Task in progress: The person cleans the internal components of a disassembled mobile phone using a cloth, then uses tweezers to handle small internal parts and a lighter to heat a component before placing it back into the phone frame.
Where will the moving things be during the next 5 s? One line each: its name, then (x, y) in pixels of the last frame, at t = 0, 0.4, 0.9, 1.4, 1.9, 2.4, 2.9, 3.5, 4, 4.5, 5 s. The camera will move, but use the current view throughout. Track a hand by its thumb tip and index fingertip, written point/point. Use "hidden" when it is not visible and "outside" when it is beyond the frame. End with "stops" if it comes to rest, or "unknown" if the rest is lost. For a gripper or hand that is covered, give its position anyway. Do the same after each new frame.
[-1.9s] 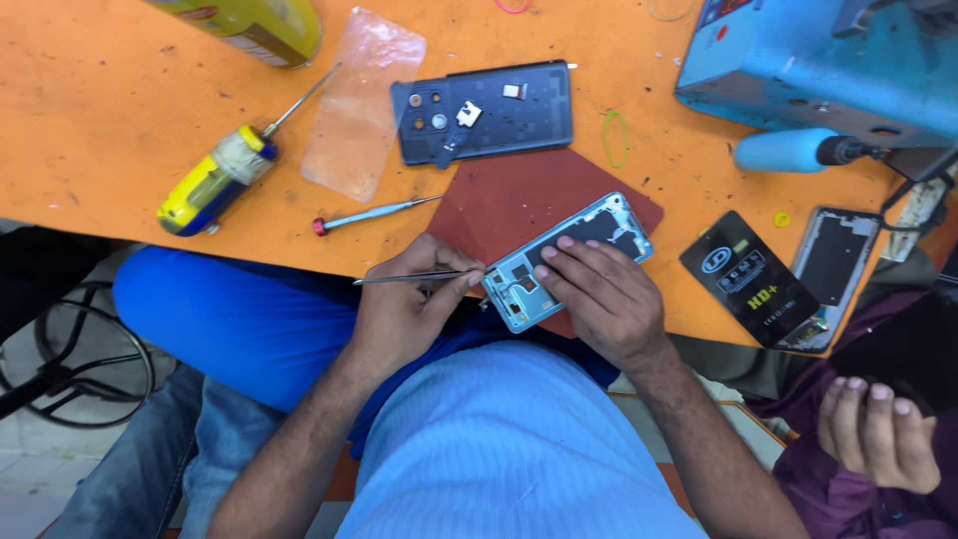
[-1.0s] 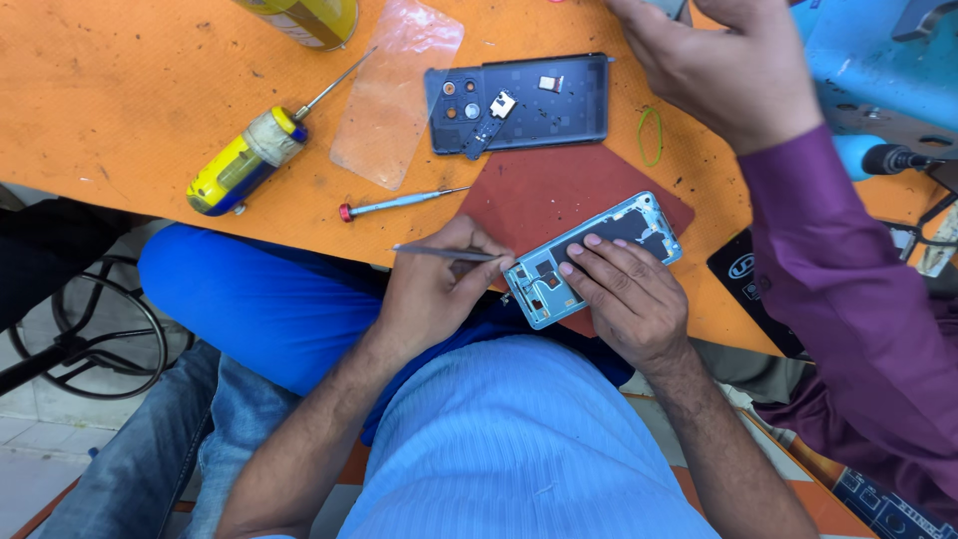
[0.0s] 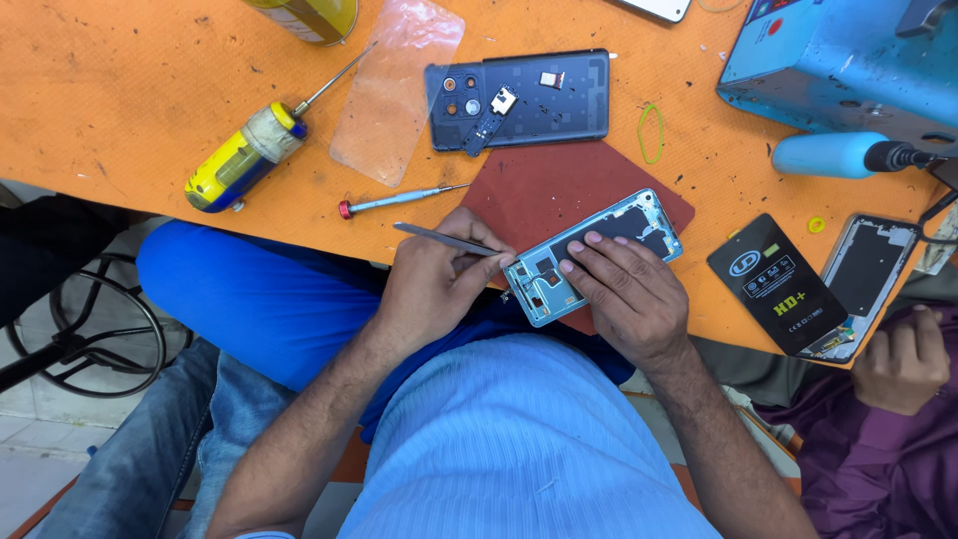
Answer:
light blue phone frame: (593, 258) (592, 257) (595, 258) (592, 256) (592, 259) (595, 258) (596, 257) (591, 259) (595, 296) (583, 301) (582, 301)
metal tweezers: (454, 241) (457, 240) (467, 243) (461, 247) (442, 301) (491, 270) (550, 231) (560, 198) (488, 264) (516, 305) (517, 321)
left hand: (510, 257)/(499, 251) (507, 255)/(499, 248) (512, 261)/(501, 256) (506, 259)/(496, 253) (496, 287)/(488, 278) (541, 254)/(524, 249) (597, 217)/(580, 215) (621, 195)/(618, 179) (520, 235)/(524, 219) (551, 265)/(545, 257) (548, 278)/(553, 258)
right hand: (586, 269)/(566, 260) (585, 270)/(564, 260) (584, 270)/(566, 260) (586, 269)/(565, 259) (584, 273)/(564, 262) (585, 272)/(563, 260) (578, 277)/(561, 263) (578, 278)/(560, 262) (582, 316)/(578, 314) (565, 325)/(568, 325) (565, 324)/(567, 322)

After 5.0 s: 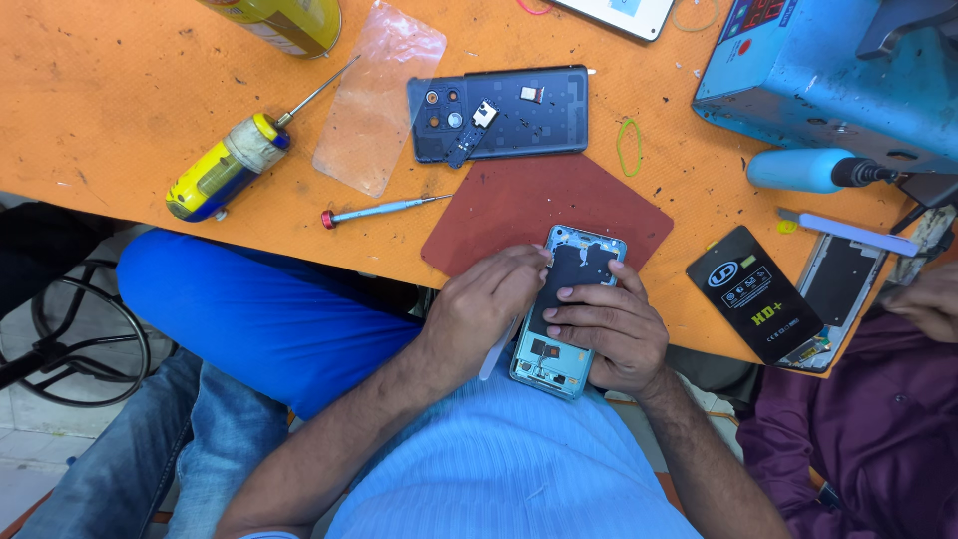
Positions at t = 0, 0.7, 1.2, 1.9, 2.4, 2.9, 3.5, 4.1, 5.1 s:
light blue phone frame: (569, 311) (566, 310) (600, 312) stops
metal tweezers: (504, 332) (493, 295) (486, 268) (489, 257) (492, 252) (483, 306) (463, 297) (488, 252) (489, 250)
left hand: (535, 290)/(539, 269) (533, 295)/(543, 271) (534, 248)/(524, 244) (543, 243)/(522, 241) (548, 240)/(532, 239) (517, 258)/(508, 251) (513, 270)/(508, 259) (544, 240)/(527, 237) (547, 241)/(527, 238)
right hand: (552, 335)/(554, 332) (555, 334)/(553, 333) (589, 342)/(600, 331) stops

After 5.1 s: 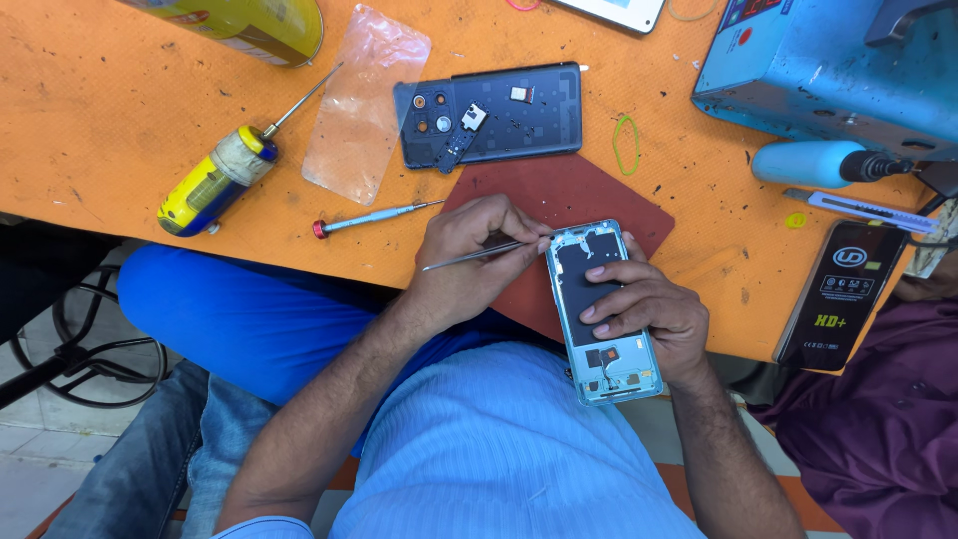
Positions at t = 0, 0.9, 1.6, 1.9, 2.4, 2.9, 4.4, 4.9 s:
light blue phone frame: (603, 311) (686, 402) (600, 291) (596, 288) (596, 288) (591, 283) (577, 282) (584, 287)
metal tweezers: (484, 253) (500, 210) (502, 237) stops
small white cloth: hidden hidden hidden hidden outside (442, 261) outside outside
left hand: (541, 244)/(521, 242) (489, 253)/(503, 225) outside outside outside (417, 274)/(423, 257) outside outside
right hand: (594, 349)/(605, 335) (682, 425)/(671, 424) (598, 303)/(578, 302) (594, 300)/(574, 298) (593, 299)/(574, 300) (588, 296)/(570, 298) (582, 295)/(555, 295) (576, 302)/(561, 299)

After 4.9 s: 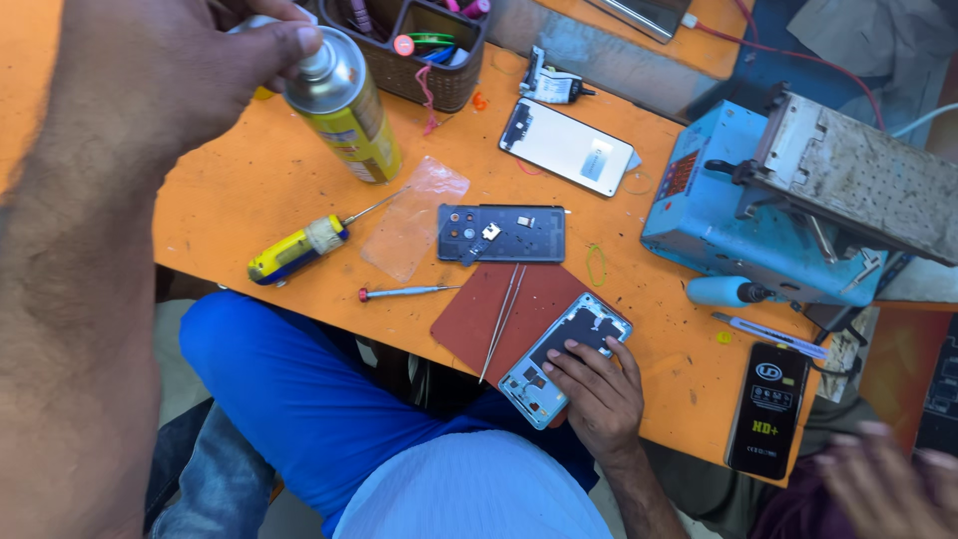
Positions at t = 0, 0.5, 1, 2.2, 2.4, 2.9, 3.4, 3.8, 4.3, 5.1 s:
metal tweezers: (503, 322) (503, 322) (503, 322) (503, 322) (487, 297) (476, 295) stops
small white cloth: (304, 37) hidden hidden (539, 335) (503, 328) (524, 352) (531, 349) (490, 384) (565, 330) (508, 370)

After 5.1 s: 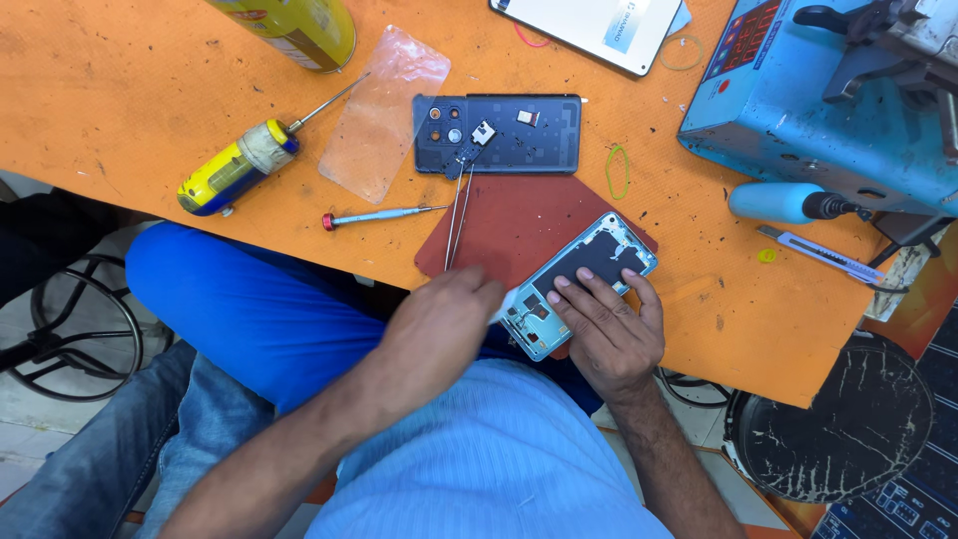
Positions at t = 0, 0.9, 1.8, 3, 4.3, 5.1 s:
small white cloth: (504, 304) (586, 235) hidden hidden (488, 308) (559, 275)
left hand: (479, 308)/(496, 294) (565, 250)/(569, 237) (580, 236)/(592, 223) (580, 232)/(586, 219) (477, 313)/(478, 301) (524, 306)/(525, 292)
right hand: (571, 299)/(553, 296) (570, 298)/(556, 297) (571, 302)/(557, 299) (567, 301)/(558, 297) (569, 293)/(551, 289) (553, 295)/(577, 251)

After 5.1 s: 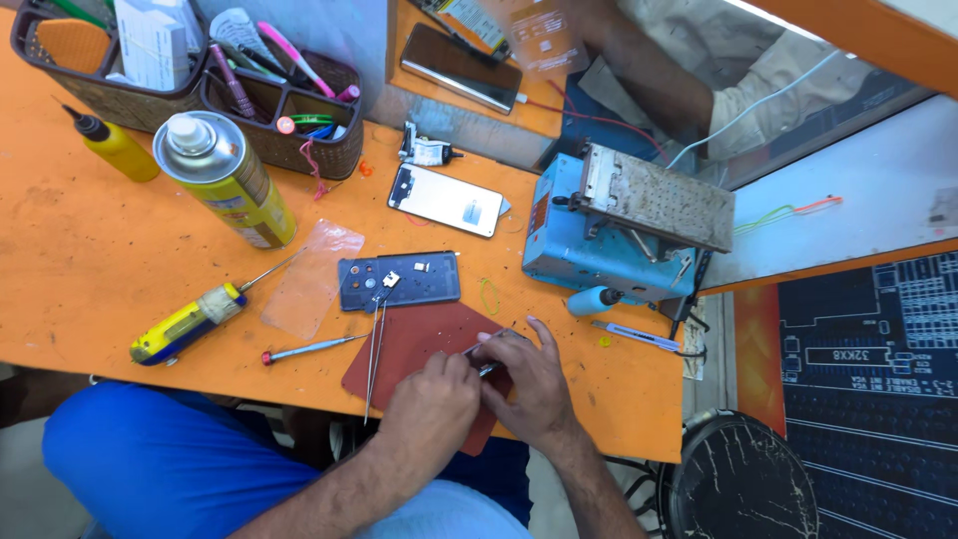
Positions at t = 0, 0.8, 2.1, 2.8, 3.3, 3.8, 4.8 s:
light blue phone frame: (486, 367) (502, 394) (497, 411) (495, 402) (498, 400) stops
small white cloth: (482, 368) (425, 385) (237, 137) (359, 253) (433, 325) (447, 334) hidden
left hand: (458, 399)/(457, 387) (422, 393)/(430, 379) (227, 131)/(216, 126) unknown
right hand: (480, 385)/(488, 338) (499, 415)/(490, 387) (496, 429)/(483, 403) (491, 424)/(486, 402) (496, 423)/(489, 400) (499, 422)/(492, 399) (503, 417)/(493, 401)

